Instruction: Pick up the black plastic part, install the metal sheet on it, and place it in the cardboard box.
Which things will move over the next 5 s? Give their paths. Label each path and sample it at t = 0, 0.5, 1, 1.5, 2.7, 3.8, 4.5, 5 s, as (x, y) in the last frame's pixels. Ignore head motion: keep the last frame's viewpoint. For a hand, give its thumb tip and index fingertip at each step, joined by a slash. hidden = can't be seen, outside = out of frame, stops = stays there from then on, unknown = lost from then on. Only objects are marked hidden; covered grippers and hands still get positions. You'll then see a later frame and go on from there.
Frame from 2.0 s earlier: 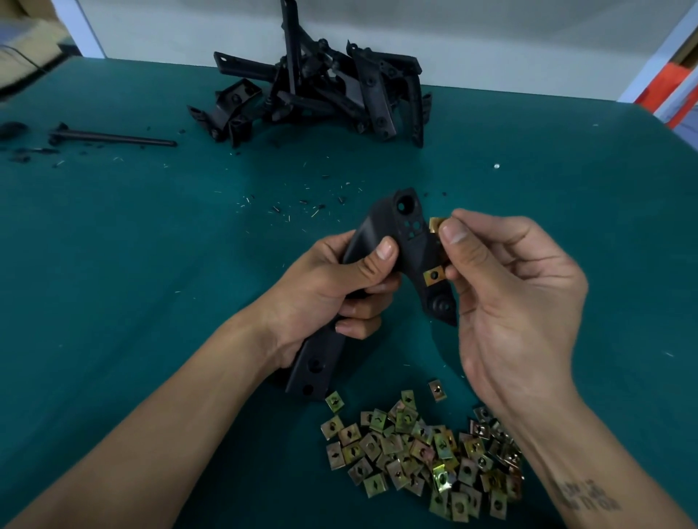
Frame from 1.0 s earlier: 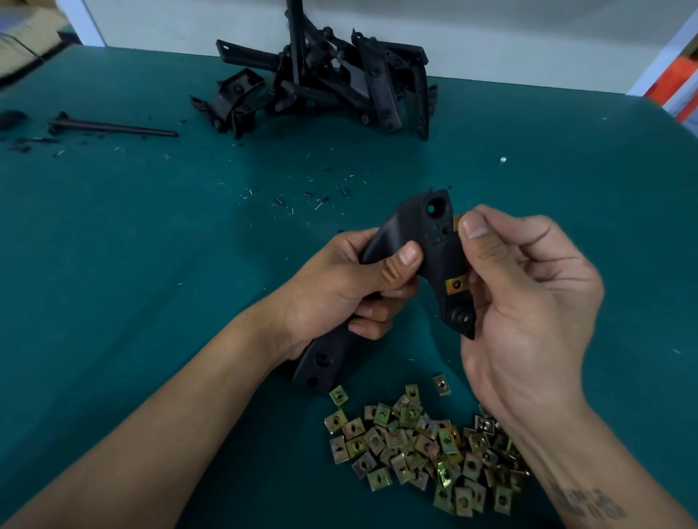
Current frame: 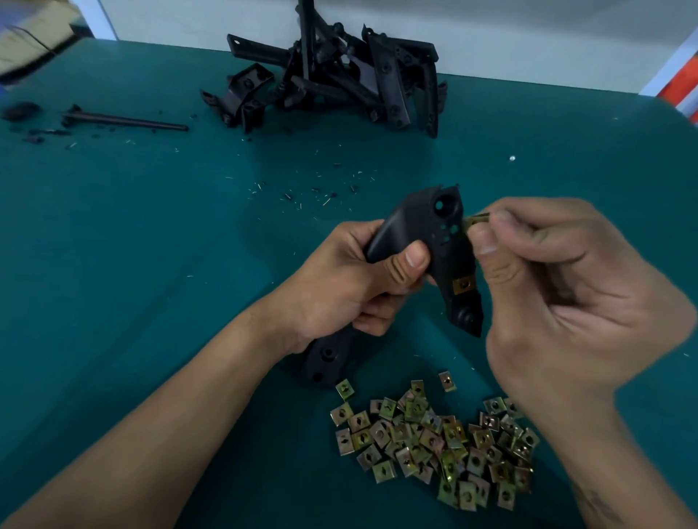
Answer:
black plastic bracket: (404, 229) (388, 225) (392, 226) (394, 225) (405, 232) (401, 231) (390, 231) (393, 227)
brass metal clip: (476, 219) (460, 215) (461, 213) (464, 214) (473, 221) (464, 219) (455, 221) (445, 220)
left hand: (431, 250)/(426, 280) (414, 242)/(414, 272) (416, 245)/(418, 272) (419, 247)/(419, 277) (429, 253)/(420, 277) (426, 254)/(417, 280) (418, 257)/(401, 277) (421, 250)/(407, 272)
right hand: (485, 225)/(497, 235) (465, 218)/(491, 202) (462, 223)/(480, 212) (464, 225)/(480, 218) (469, 228)/(493, 226) (468, 229)/(482, 227) (413, 261)/(480, 217) (421, 241)/(455, 220)

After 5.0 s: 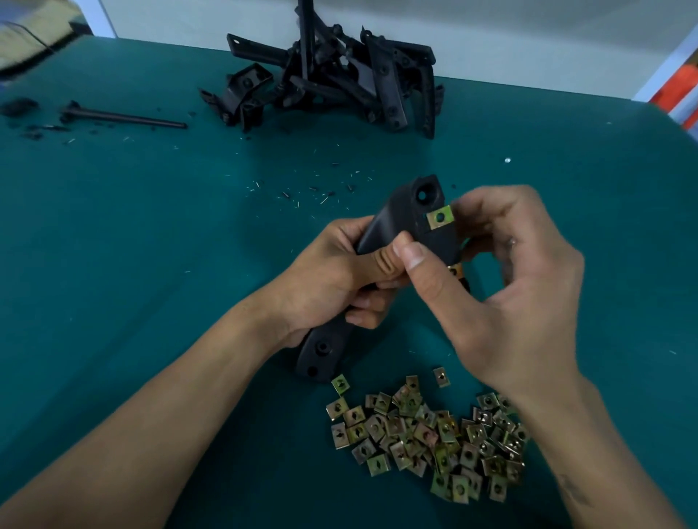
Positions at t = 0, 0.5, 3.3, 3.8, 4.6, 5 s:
black plastic bracket: (426, 83) (426, 83) (426, 83) (426, 83) (426, 83) (416, 111)
black plastic bracket: (387, 84) (387, 84) (387, 84) (387, 84) (387, 84) (405, 106)
right hand: (417, 237)/(450, 217) (421, 244)/(463, 255) unknown

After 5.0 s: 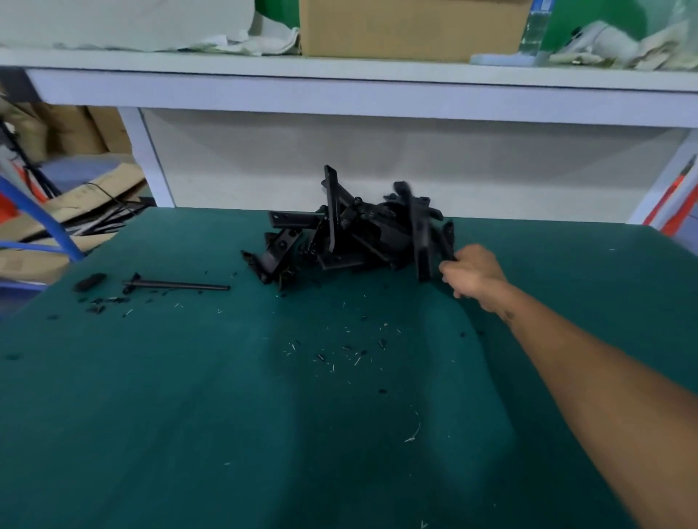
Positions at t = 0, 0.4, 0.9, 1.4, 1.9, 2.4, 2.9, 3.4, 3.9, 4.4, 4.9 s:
black plastic bracket: (435, 267) (431, 318) (419, 454) (401, 497) (406, 510) (400, 511) (398, 459) (378, 411) (386, 399) (380, 397) (378, 391)
black plastic bracket: (423, 257) (447, 284) (488, 328) stops
brass metal clip: hidden hidden hidden outside outside outside outside (443, 376) (453, 377) (451, 385) (445, 380)

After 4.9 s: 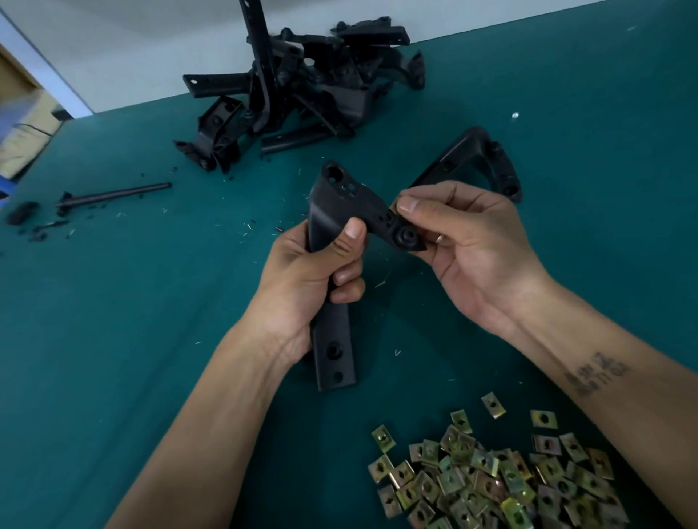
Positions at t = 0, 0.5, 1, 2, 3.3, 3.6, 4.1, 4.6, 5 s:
black plastic bracket: (327, 240) (331, 241) (327, 243) (365, 279) (372, 318) (374, 305) (372, 297) (352, 260) (351, 252)
brass metal clip: (396, 205) (401, 213) (394, 219) (434, 302) (432, 329) (441, 318) (437, 312) (413, 248) (412, 235)
brass metal clip: (493, 405) (493, 405) (493, 405) (493, 405) (493, 405) (493, 405) (498, 351) (473, 298) (453, 257)
left hand: (362, 224)/(349, 238) (367, 228)/(354, 243) (361, 234)/(354, 251) (401, 293)/(401, 313) (404, 319)/(398, 337) (411, 297)/(402, 328) (404, 262)/(398, 318) (368, 213)/(386, 267) (357, 209)/(379, 234)
right hand: (400, 209)/(404, 205) (425, 191)/(410, 208) (427, 199)/(403, 208) (435, 297)/(429, 307) (492, 391)/(480, 370) (496, 422)/(494, 410) (499, 359)/(493, 351) (411, 221)/(403, 211) (412, 222)/(408, 221)

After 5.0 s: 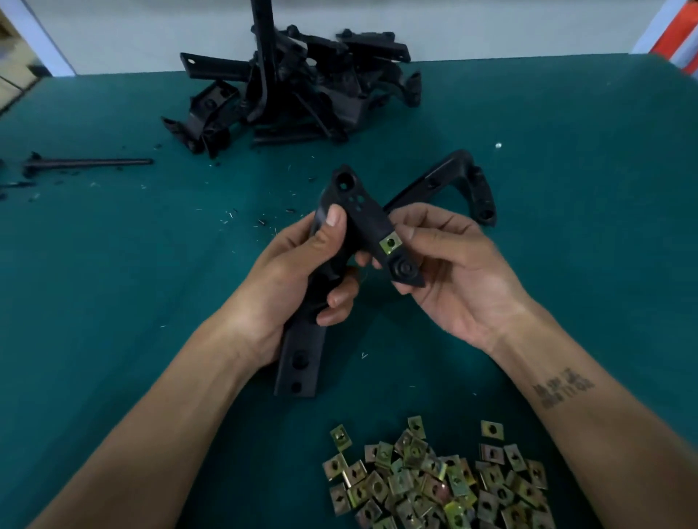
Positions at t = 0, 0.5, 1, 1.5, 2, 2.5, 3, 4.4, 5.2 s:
black plastic bracket: (330, 253) (340, 272) (339, 272) (342, 264) (343, 262) (344, 263) (346, 265) (353, 278) (358, 266)
brass metal clip: (390, 243) (399, 283) (401, 287) (400, 281) (403, 283) (404, 286) (404, 293) (413, 308) (414, 300)
brass metal clip: (426, 270) (410, 219) (397, 229) (396, 225) (394, 228) (397, 233) (399, 238) (405, 247) (399, 245)
left hand: (342, 212)/(360, 239) (368, 245)/(387, 267) (367, 256)/(381, 256) (363, 249)/(377, 247) (363, 251)/(376, 251) (370, 252)/(381, 260) (371, 258)/(376, 269) (375, 269)/(390, 280) (374, 266)/(379, 276)
right hand: (392, 232)/(388, 230) (413, 229)/(410, 218) (405, 234)/(403, 218) (402, 229)/(402, 215) (403, 231)/(408, 228) (403, 235)/(417, 238) (400, 240)/(424, 249) (401, 259)/(427, 253) (401, 238)/(424, 242)

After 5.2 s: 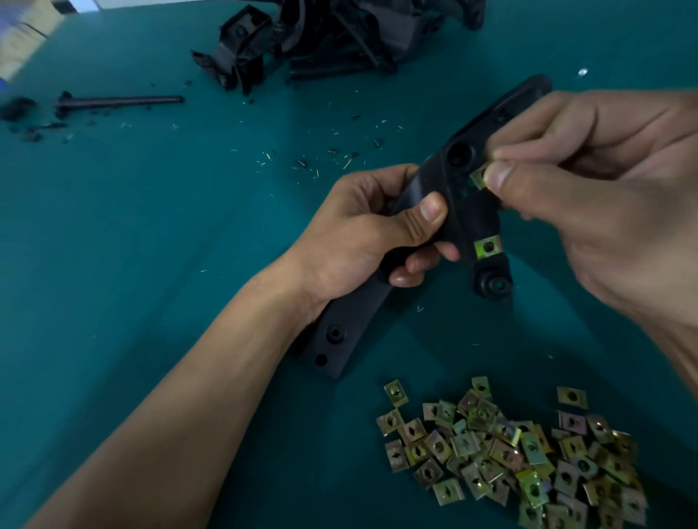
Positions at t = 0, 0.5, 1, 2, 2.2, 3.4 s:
black plastic bracket: (420, 207) (417, 205) (425, 217) (424, 230) (418, 233) (421, 254)
brass metal clip: (487, 247) (486, 236) (498, 261) (490, 271) (483, 277) (478, 303)
brass metal clip: (480, 177) (479, 164) (504, 184) (498, 195) (493, 200) (476, 230)
left hand: (440, 207)/(446, 219) (430, 196)/(446, 203) (454, 218)/(473, 227) (456, 225)/(465, 257) (451, 229)/(452, 262) (449, 253)/(453, 285)
right hand: (482, 168)/(519, 169) (491, 168)/(459, 186) (522, 190)/(506, 204) (519, 196)/(427, 198) (500, 208)/(433, 216) (508, 234)/(453, 279)

